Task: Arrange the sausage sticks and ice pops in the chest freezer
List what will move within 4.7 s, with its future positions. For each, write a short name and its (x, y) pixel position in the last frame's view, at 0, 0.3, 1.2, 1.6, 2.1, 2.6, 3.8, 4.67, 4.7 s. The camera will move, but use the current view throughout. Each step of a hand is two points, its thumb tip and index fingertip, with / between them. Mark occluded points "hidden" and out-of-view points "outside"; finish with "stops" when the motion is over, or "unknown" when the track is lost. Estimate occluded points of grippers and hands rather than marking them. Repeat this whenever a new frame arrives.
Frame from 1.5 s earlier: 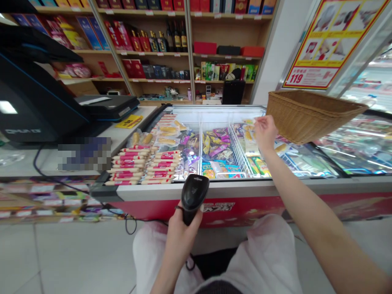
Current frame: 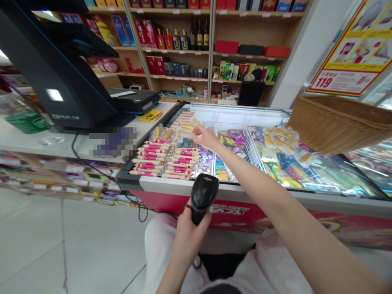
black barcode scanner: (203, 196) (208, 196) (215, 195) (216, 195) (217, 196) stops
yellow snack in clear wrapper: (196, 125) (213, 144) (231, 155) (231, 155) (231, 156) (231, 155) (231, 155) (229, 142) (229, 142)
left hand: (209, 208)/(204, 201) (215, 208)/(208, 204) (224, 207)/(216, 205) (225, 206)/(217, 205) (226, 208)/(218, 206) (226, 209)/(218, 205) (227, 213)/(220, 210) (225, 211)/(217, 205) (225, 211)/(217, 205)
right hand: (195, 139)/(192, 134) (217, 143)/(218, 140) (230, 145)/(227, 142) (230, 145)/(227, 141) (229, 145)/(227, 142) (229, 145)/(227, 142) (230, 144)/(228, 141) (232, 145)/(233, 139) (232, 145)/(234, 139)

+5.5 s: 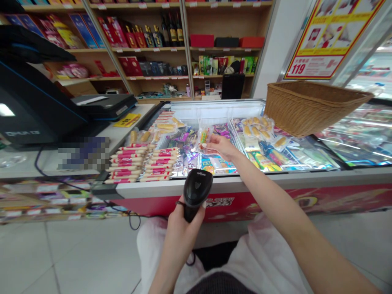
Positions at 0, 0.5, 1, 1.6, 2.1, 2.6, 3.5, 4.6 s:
black barcode scanner: (196, 192) (194, 188) (193, 190) (194, 192) (190, 193) (178, 197) (189, 196) (196, 185)
yellow snack in clear wrapper: (203, 137) (201, 142) (202, 138) (262, 123) hidden hidden hidden hidden
yellow snack in clear wrapper: hidden hidden hidden (165, 126) (165, 126) (158, 129) (203, 142) (204, 143)
left hand: (204, 202)/(198, 200) (202, 200)/(196, 203) (201, 202)/(196, 204) (203, 203)/(196, 201) (198, 204)/(192, 199) (183, 209)/(180, 203) (195, 207)/(191, 202) (205, 195)/(198, 194)
right hand: (204, 146)/(202, 143) (202, 152)/(200, 148) (203, 145)/(203, 137) (265, 120)/(263, 123) (213, 129)/(209, 128) (162, 135)/(157, 123) (209, 147)/(209, 146) (205, 152)/(201, 144)

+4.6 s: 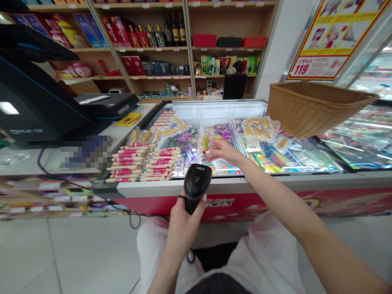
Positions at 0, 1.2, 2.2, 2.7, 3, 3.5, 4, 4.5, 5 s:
black barcode scanner: (196, 185) (190, 191) (182, 195) (188, 195) (194, 194) (194, 190) (191, 189) stops
yellow snack in clear wrapper: (205, 143) (239, 120) hidden hidden hidden hidden hidden hidden hidden
yellow snack in clear wrapper: (183, 127) (183, 127) (176, 125) (198, 136) (203, 139) (205, 141) (203, 144) (228, 125) (262, 120)
left hand: (205, 196)/(198, 195) (199, 202)/(193, 202) (187, 205)/(182, 200) (193, 207)/(188, 201) (200, 206)/(195, 202) (202, 200)/(196, 199) (200, 199)/(195, 199) (198, 201)/(192, 202) (198, 203)/(192, 202)
right hand: (206, 153)/(202, 145) (244, 123)/(243, 119) (176, 136)/(176, 126) (199, 139)/(196, 132) (206, 143)/(204, 140) (203, 148)/(205, 143) (201, 151)/(202, 147) (230, 131)/(230, 126) (267, 116)/(267, 119)

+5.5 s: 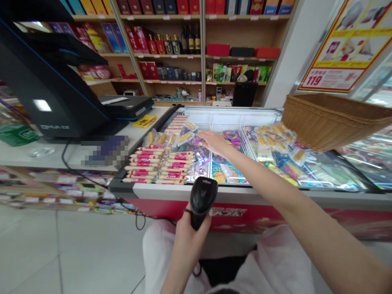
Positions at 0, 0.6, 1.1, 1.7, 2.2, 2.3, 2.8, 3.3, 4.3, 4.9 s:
black barcode scanner: (202, 198) (198, 199) (206, 195) (205, 191) (204, 193) (206, 193) (207, 195) (197, 200) (209, 199) (208, 192)
yellow snack in clear wrapper: (185, 137) (190, 137) (210, 143) (209, 144) (247, 129) (268, 123) (269, 130) hidden hidden hidden
yellow snack in clear wrapper: (190, 126) (190, 126) (190, 126) (190, 126) (190, 126) (190, 126) (190, 126) (189, 126) (220, 144) (218, 147)
left hand: (209, 211)/(202, 205) (204, 212)/(198, 205) (215, 208)/(208, 206) (216, 203)/(208, 207) (214, 206)/(206, 204) (216, 206)/(208, 205) (217, 206)/(209, 206) (203, 210)/(197, 207) (217, 212)/(209, 208) (218, 204)/(210, 204)
right hand: (203, 141)/(196, 136) (201, 138)/(197, 138) (216, 153)/(221, 152) (217, 154)/(221, 154) (258, 134)/(260, 134) (277, 127)/(277, 126) (271, 127)/(268, 126) (192, 132)/(191, 125) (216, 152)/(216, 147) (220, 154)/(218, 153)

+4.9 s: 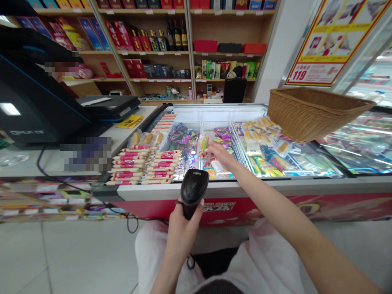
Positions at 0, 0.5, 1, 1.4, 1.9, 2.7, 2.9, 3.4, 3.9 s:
black barcode scanner: (194, 190) (192, 193) (192, 193) (191, 195) (183, 200) (183, 199) (189, 197) (193, 190) (191, 193)
yellow snack in clear wrapper: (204, 145) (204, 139) (275, 113) (267, 119) hidden hidden hidden hidden hidden
yellow snack in clear wrapper: (159, 139) (159, 139) (159, 139) (159, 139) (159, 139) (181, 133) (200, 139) (204, 146) hidden
left hand: (202, 201)/(196, 202) (202, 204)/(195, 204) (201, 205)/(194, 206) (201, 207)/(194, 205) (188, 213)/(183, 206) (186, 212)/(183, 206) (195, 209)/(190, 204) (201, 201)/(197, 201) (199, 203)/(194, 203)
right hand: (205, 151)/(203, 151) (206, 148)/(204, 146) (277, 120)/(277, 115) (276, 120)/(269, 119) (167, 145)/(159, 140) (183, 134)/(179, 126) (202, 140)/(203, 134) (205, 146)/(206, 141) (222, 134)/(219, 131)

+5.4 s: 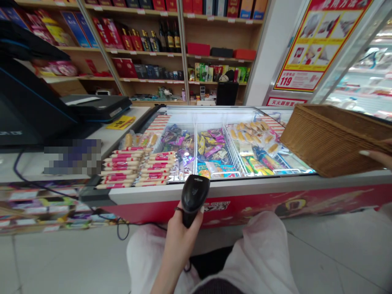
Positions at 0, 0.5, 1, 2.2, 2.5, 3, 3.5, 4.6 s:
black barcode scanner: (194, 197) (191, 196) (187, 199) (179, 202) (182, 199) (189, 192) (188, 193) (186, 199)
yellow snack in clear wrapper: (153, 140) (153, 140) (153, 140) (162, 137) (187, 141) (201, 152) (200, 151) hidden
yellow snack in clear wrapper: hidden hidden (138, 142) (146, 141) (172, 146) (176, 146) (176, 146) (173, 145)
left hand: (202, 208)/(195, 205) (199, 208)/(192, 204) (192, 211)/(187, 205) (184, 214)/(180, 208) (189, 211)/(184, 207) (197, 203)/(191, 203) (198, 203)/(191, 206) (193, 210)/(188, 206)

